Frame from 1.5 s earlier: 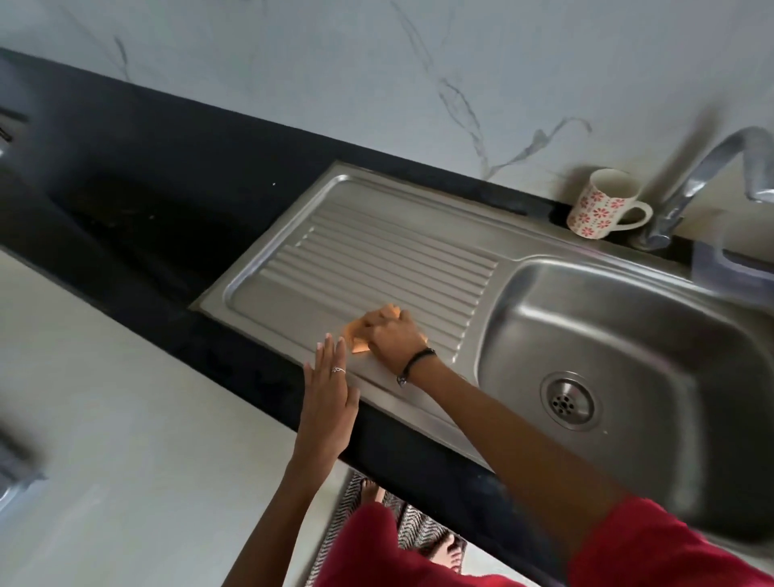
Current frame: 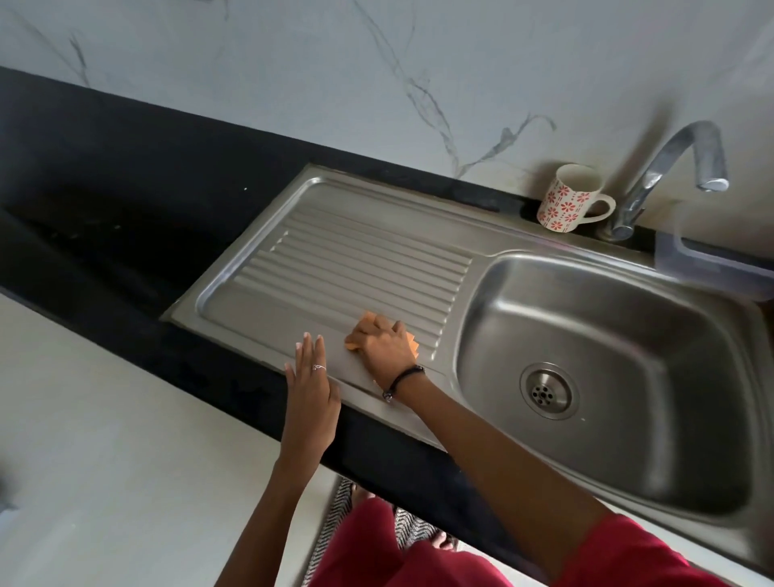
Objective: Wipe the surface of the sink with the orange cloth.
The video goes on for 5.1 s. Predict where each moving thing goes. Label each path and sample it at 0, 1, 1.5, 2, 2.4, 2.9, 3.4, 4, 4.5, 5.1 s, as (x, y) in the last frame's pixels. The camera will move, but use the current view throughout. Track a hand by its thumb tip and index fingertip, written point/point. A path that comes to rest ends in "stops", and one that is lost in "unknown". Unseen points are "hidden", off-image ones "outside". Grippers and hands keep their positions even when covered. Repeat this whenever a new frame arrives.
orange cloth: (381, 335) (459, 369) (477, 400) (537, 387) (521, 396) (522, 380) (520, 402) (466, 399) (456, 384) (461, 372)
left hand: (321, 375)/(312, 329) (370, 385)/(365, 338) (394, 386)/(398, 338) (408, 383)/(413, 335) (412, 366)/(419, 318) (421, 332)/(431, 286) (440, 326)/(458, 287) (449, 356)/(459, 295) (454, 346)/(471, 297) (460, 325)/(482, 279)
right hand: (361, 343)/(351, 342) (444, 407)/(431, 398) (479, 401)/(464, 395) (562, 379)/(552, 385) (544, 385)/(561, 364) (541, 367)/(554, 359) (522, 376)/(525, 381) (464, 373)/(465, 388) (466, 356)/(458, 388) (472, 345)/(467, 352)

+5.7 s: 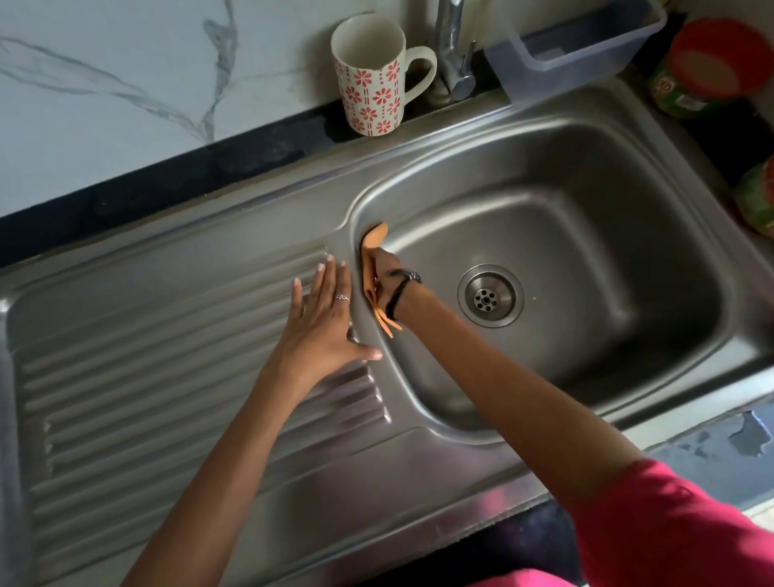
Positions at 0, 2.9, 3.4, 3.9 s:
orange cloth: (375, 276) (577, 367) (612, 371) (658, 377)
left hand: (385, 349)/(341, 255) (598, 416)/(554, 382) (596, 398)/(556, 389) (634, 393)/(581, 357)
right hand: (367, 239)/(349, 274) (596, 365)/(596, 373) unknown

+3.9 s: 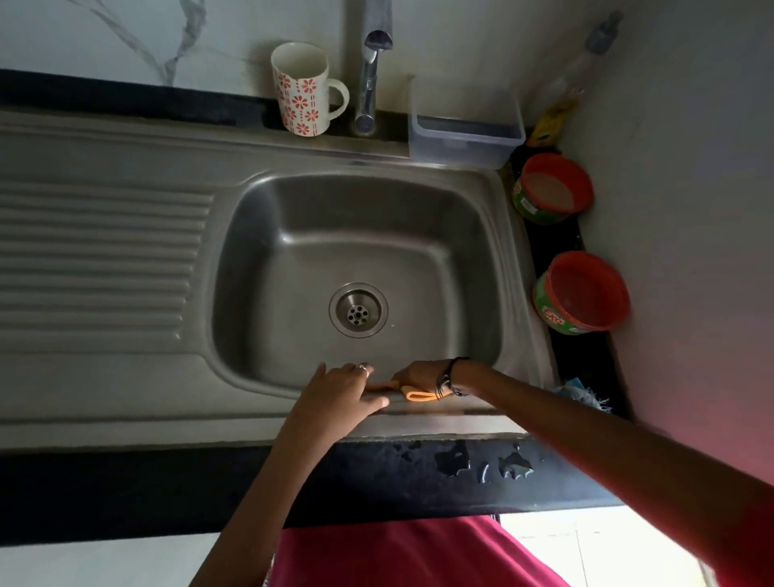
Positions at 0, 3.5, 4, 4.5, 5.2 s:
orange cloth: (415, 391) hidden hidden (270, 244) (427, 251)
left hand: (388, 394)/(372, 360) (385, 340)/(397, 328) (298, 304)/(308, 296) (240, 295)/(257, 298) (245, 327)/(255, 302)

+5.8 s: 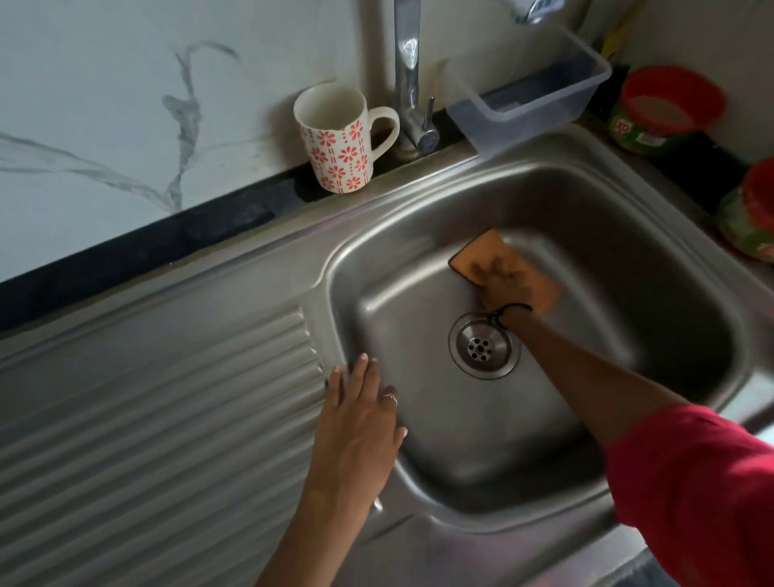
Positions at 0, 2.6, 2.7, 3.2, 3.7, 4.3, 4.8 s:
orange cloth: (502, 274) (459, 393) (444, 384) (481, 389) (521, 394) (602, 390) (506, 465)
left hand: (410, 407)/(397, 363) (486, 503)/(390, 419) (487, 501)/(391, 421) (488, 505)/(417, 404) (493, 507)/(494, 495) (497, 502)/(497, 488) (486, 484)/(478, 486)
right hand: (484, 286)/(474, 261) (438, 388)/(440, 393) (419, 381)/(415, 381) unknown

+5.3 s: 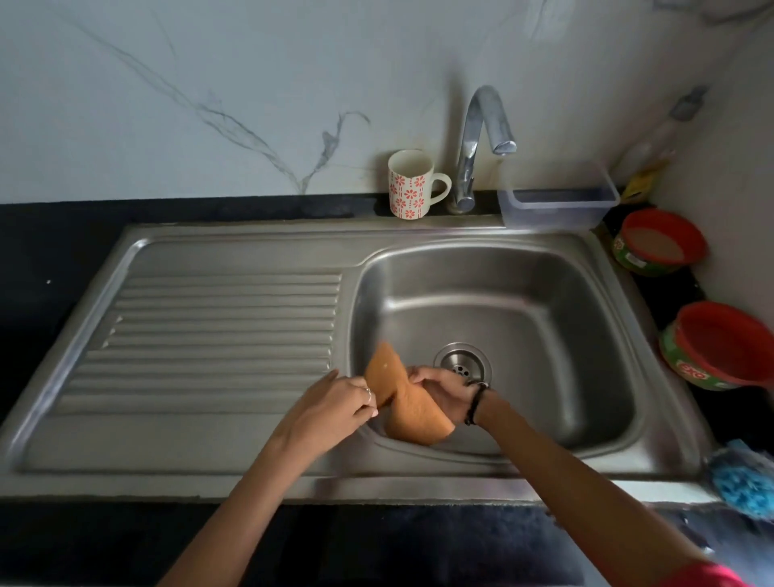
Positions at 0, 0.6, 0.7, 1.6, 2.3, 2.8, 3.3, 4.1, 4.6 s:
orange cloth: (406, 397) (513, 288) (545, 255) (549, 188) stops
blue scrub brush: hidden hidden hidden hidden outside outside (712, 443) (771, 349) (738, 303)
red tub with green label: (718, 346) (718, 346) (718, 346) (718, 346) (718, 346) (718, 346) (718, 346) (689, 345) (672, 315)
left hand: (380, 404)/(380, 406) (476, 260)/(479, 262) (497, 231)/(500, 231) (486, 218)/(512, 187) (531, 294)/(543, 286) (660, 461)/(680, 459) (624, 400)/(643, 390) (733, 377)/(722, 323) (701, 338)/(680, 296)
right hand: (403, 382)/(393, 382) (543, 269)/(527, 264) (568, 244)/(563, 231) (550, 177)/(557, 171) (593, 292)/(562, 281) outside (756, 477)/(769, 463) outside (752, 334)/(741, 305)

